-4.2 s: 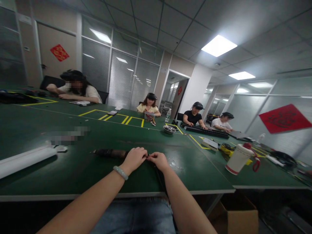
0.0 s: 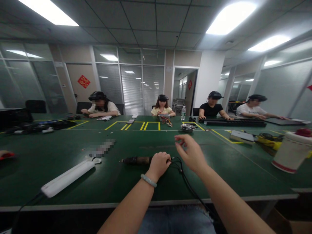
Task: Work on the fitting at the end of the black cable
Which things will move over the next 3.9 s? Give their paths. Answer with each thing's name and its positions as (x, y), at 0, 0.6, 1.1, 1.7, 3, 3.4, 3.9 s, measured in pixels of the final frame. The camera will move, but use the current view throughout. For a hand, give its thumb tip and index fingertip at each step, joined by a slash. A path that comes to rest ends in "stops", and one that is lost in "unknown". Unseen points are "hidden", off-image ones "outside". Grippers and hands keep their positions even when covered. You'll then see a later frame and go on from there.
black electric screwdriver with cable: (147, 161) (147, 161) (147, 161) (148, 160) (147, 161) (181, 153) (233, 153)
left hand: (170, 163)/(169, 162) (170, 162)/(169, 161) (170, 162)/(170, 161) (170, 163)/(170, 161) (168, 162)/(170, 161) (168, 161)/(170, 154) (170, 163)/(168, 158)
right hand: (175, 148)/(174, 145) (175, 164)/(175, 163) (174, 163)/(174, 163) (173, 163)/(173, 163) (171, 163)/(173, 162) (202, 155)/(204, 158) (256, 170)/(265, 169)

